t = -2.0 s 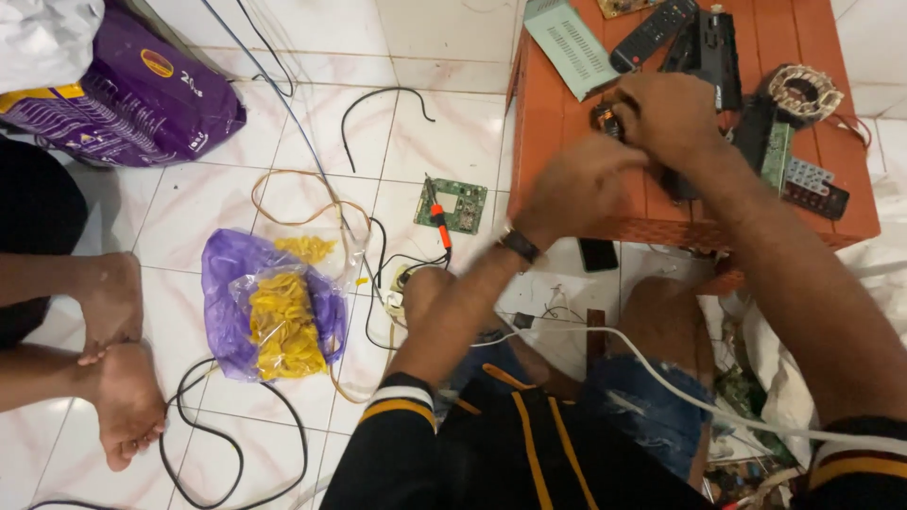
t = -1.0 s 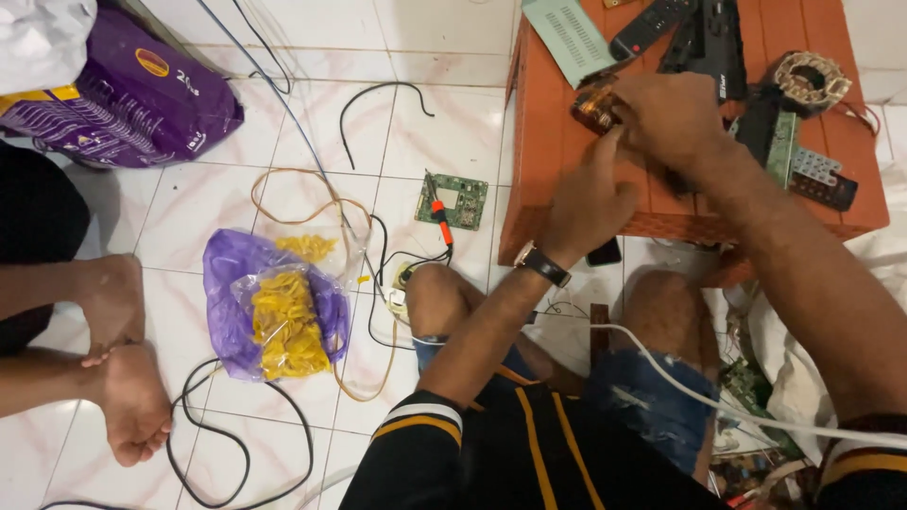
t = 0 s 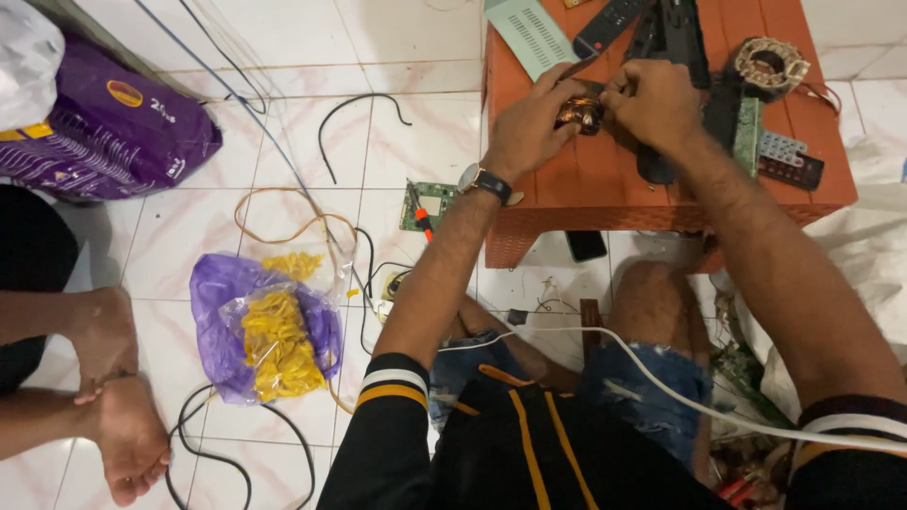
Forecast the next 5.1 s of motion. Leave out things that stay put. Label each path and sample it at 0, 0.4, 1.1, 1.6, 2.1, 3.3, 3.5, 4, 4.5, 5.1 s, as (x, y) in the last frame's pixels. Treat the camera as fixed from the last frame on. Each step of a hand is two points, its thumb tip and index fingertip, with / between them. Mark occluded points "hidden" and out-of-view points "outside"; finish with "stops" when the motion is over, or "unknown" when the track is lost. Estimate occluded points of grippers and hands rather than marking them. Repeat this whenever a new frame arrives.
copper wire coil block: (580, 113) (584, 110) (584, 117) (583, 124) (586, 121) (594, 98) (587, 104) stops
left hand: (570, 129)/(583, 91) (586, 129)/(586, 91) (585, 131)/(582, 80) (599, 137)/(590, 93) (604, 142)/(594, 94) (608, 129)/(599, 74) (608, 125)/(591, 77) (605, 128)/(585, 76) (589, 128)/(578, 70) (593, 125)/(577, 69)
right hand: (613, 96)/(622, 96) (618, 93)/(622, 97) (612, 87)/(626, 96) (610, 89)/(625, 100) (623, 114)/(623, 107) (609, 111)/(618, 89) (604, 118)/(606, 100) (605, 124)/(603, 116) stops

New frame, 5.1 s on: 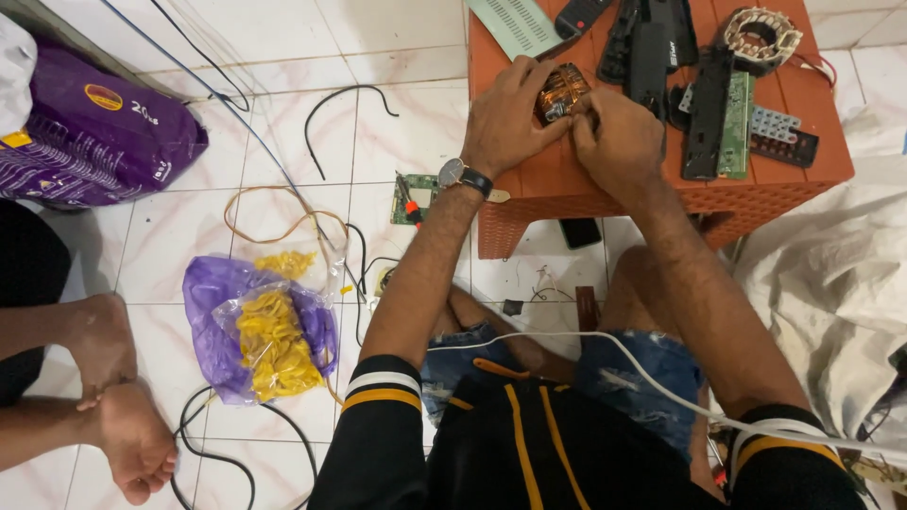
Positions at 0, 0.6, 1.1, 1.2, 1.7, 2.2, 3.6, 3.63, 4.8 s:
right hand: (582, 117)/(585, 115) (584, 120)/(587, 116) (584, 120)/(582, 103) (585, 118)/(581, 102) (589, 118)/(586, 104) (591, 119)/(594, 97) (559, 226)/(585, 211) (557, 222)/(582, 213) (556, 221)/(576, 218)

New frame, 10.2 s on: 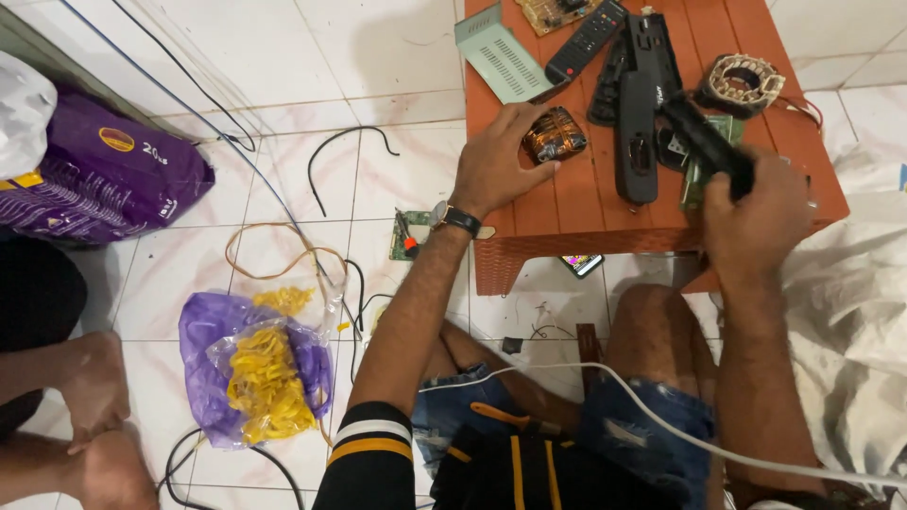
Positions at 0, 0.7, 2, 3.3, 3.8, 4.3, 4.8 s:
flat black remote shell: (706, 142) (641, 328) (616, 323) (672, 307) (837, 143) outside outside
black remote with red button: (585, 41) (585, 41) (539, 67) (655, 303) (783, 140) outside outside
left hand: (553, 167)/(543, 105) (564, 147)/(551, 97) (501, 67)/(551, 46) (653, 331)/(661, 292) (574, 205)/(584, 189) (583, 213)/(579, 205) (579, 207)/(575, 206)
right hand: (721, 179)/(740, 152) (630, 351)/(664, 301) (637, 355)/(610, 337) (628, 343)/(644, 316) (759, 204)/(812, 173) outside outside

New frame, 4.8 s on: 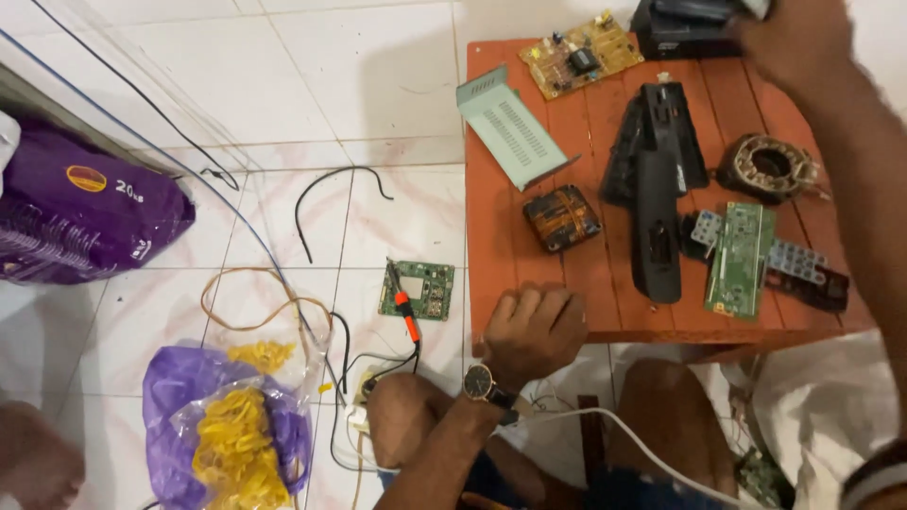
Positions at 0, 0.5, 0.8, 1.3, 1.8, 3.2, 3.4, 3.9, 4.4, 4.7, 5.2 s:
flat black remote shell: (709, 11) (628, 87) (619, 122) (712, 165) (701, 336) (718, 133) (709, 121) (741, 202) stops
curved black remote back cover: (656, 222) (656, 222) (655, 230) (660, 239) (604, 344) (579, 284) (581, 285) (591, 294) (582, 295) stops
grey rubber keypad: (796, 262) (796, 262) (796, 262) (796, 262) (796, 262) hidden hidden hidden hidden (788, 254) (841, 225)
narrow green circuit board: (741, 256) (741, 256) (741, 256) (741, 256) (741, 256) (741, 256) (741, 256) (741, 256) (740, 250) (738, 255) (708, 283)
left hand: (578, 298)/(573, 294) (574, 303)/(571, 291) (576, 310)/(575, 296) (573, 302)/(570, 297) (613, 300)/(620, 287) (559, 241)/(592, 233) (560, 245)/(589, 231) (571, 250)/(601, 240) (568, 244)/(599, 243) stops
right hand: (721, 45)/outside (624, 126)/(663, 105) (626, 150)/(674, 120) (690, 134)/(695, 119) (654, 259)/(678, 214) (721, 118)/(757, 108) (712, 113)/(756, 99) (734, 281)/(794, 243) (770, 242)/(780, 220) (782, 271)/(795, 233) (854, 214)/(868, 193)

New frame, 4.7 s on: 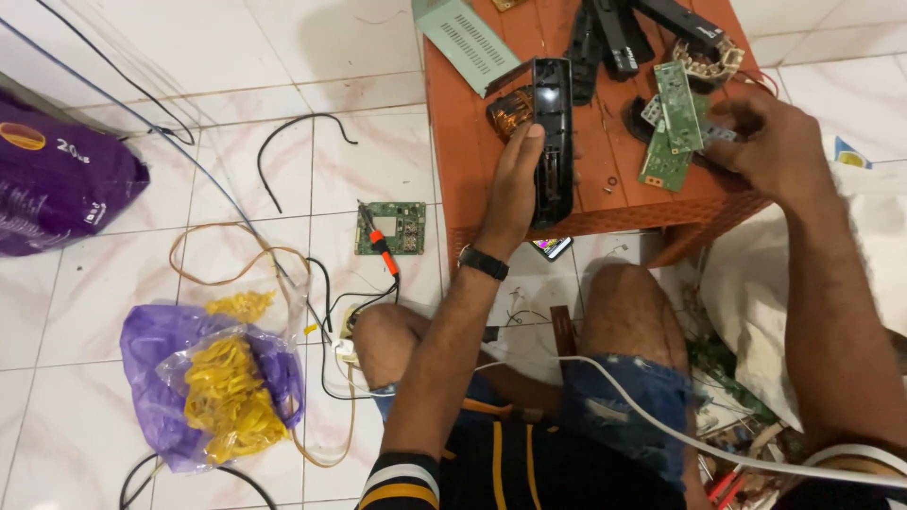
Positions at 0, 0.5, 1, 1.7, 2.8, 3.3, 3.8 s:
curved black remote back cover: (553, 140) (555, 142) (548, 136) (550, 139) (544, 138) (543, 137) (531, 137)
grey rubber keypad: (720, 129) (761, 89) (748, 90) (632, 66) (579, 105) (588, 136) (565, 143)
narrow green circuit board: (679, 108) (656, 109) stops
left hand: (534, 130)/(561, 129) (537, 130)/(563, 134) (528, 126)/(558, 124) (519, 124)/(566, 127) (533, 128)/(540, 108) (534, 127)/(552, 123) (554, 141)/(547, 116)
right hand: (716, 152)/(725, 116) (770, 86)/(780, 63) (779, 83)/(808, 42) (630, 82)/(668, 44) (597, 117)/(580, 100) (609, 133)/(592, 119) (733, 161)/(748, 124)

